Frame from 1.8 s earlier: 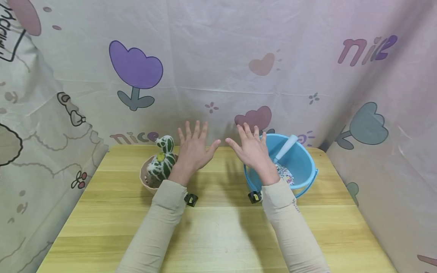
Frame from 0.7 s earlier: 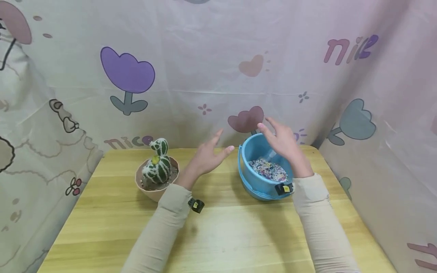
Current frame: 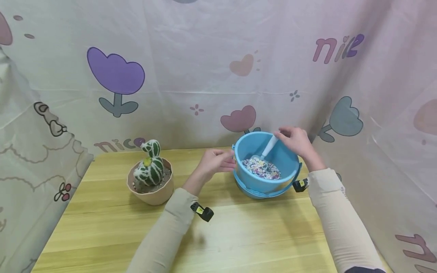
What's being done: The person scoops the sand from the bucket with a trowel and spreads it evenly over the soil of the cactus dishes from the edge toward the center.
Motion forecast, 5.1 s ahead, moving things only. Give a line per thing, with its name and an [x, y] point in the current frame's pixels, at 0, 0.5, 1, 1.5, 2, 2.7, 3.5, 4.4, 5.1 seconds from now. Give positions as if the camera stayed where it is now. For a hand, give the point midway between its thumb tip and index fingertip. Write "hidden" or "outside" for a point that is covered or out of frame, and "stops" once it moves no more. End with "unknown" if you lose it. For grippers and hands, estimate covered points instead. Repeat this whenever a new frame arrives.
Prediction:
right hand: [275, 131] [271, 132] [266, 133] [263, 136] [265, 137] [262, 140] [266, 137] [279, 131] [284, 127]

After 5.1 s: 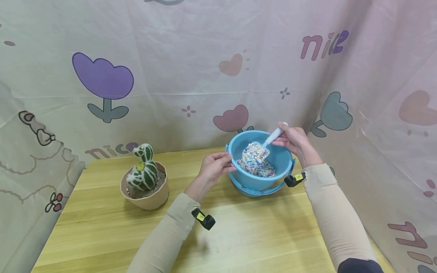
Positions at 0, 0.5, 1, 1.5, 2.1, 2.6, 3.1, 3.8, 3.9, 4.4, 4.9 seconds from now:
light blue plastic trowel: [266, 143] [263, 139] [251, 137] [232, 138] [212, 140] [197, 142] [189, 147] [186, 150] stops
left hand: [227, 156] [224, 153] [203, 142] [177, 139] [128, 147] [108, 166] [115, 182] [123, 184] [123, 184] [125, 185] [127, 185]
right hand: [275, 125] [274, 122] [262, 118] [243, 119] [224, 120] [208, 122] [199, 127] [194, 132] [193, 132] stops

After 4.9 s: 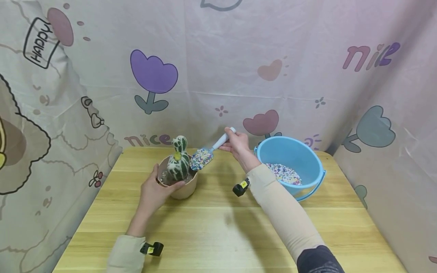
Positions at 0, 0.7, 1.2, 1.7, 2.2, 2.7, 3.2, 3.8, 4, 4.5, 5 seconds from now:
left hand: [162, 173] [164, 174] [165, 174] [161, 173] [163, 173] [165, 173] [164, 172] [167, 173] [169, 173] [172, 172] [167, 172]

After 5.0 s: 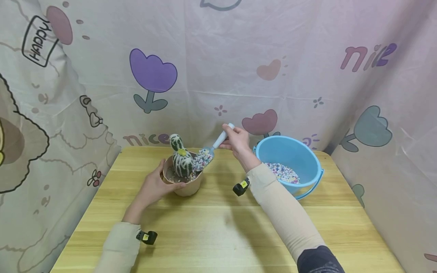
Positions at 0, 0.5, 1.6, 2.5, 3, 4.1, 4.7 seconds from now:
left hand: [167, 171] [168, 172] [169, 169] [168, 167] [170, 167] [175, 168] [175, 168]

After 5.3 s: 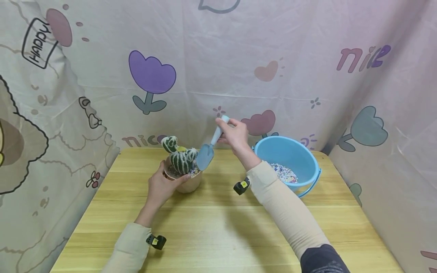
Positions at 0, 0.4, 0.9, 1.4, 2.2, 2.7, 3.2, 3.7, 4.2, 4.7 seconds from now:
light blue plastic trowel: [212, 143] [215, 143] [223, 141] [238, 134] [268, 127] [291, 132] [295, 139] [291, 145] [287, 148] [283, 150]
left hand: [174, 169] [173, 169] [164, 164] [154, 162] [205, 164] [226, 163] [244, 163] [254, 163] stops
right hand: [213, 121] [217, 121] [230, 118] [246, 111] [282, 106] [307, 111] [309, 120] [301, 127] [293, 131] [284, 137]

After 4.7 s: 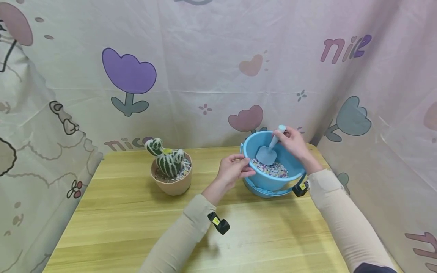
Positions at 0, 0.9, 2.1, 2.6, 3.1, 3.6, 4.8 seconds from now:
light blue plastic trowel: [272, 146] [270, 150] [270, 154] [270, 155] [272, 155] [273, 155] [279, 150]
right hand: [272, 132] [270, 137] [269, 138] [268, 139] [269, 138] [272, 137] [283, 130]

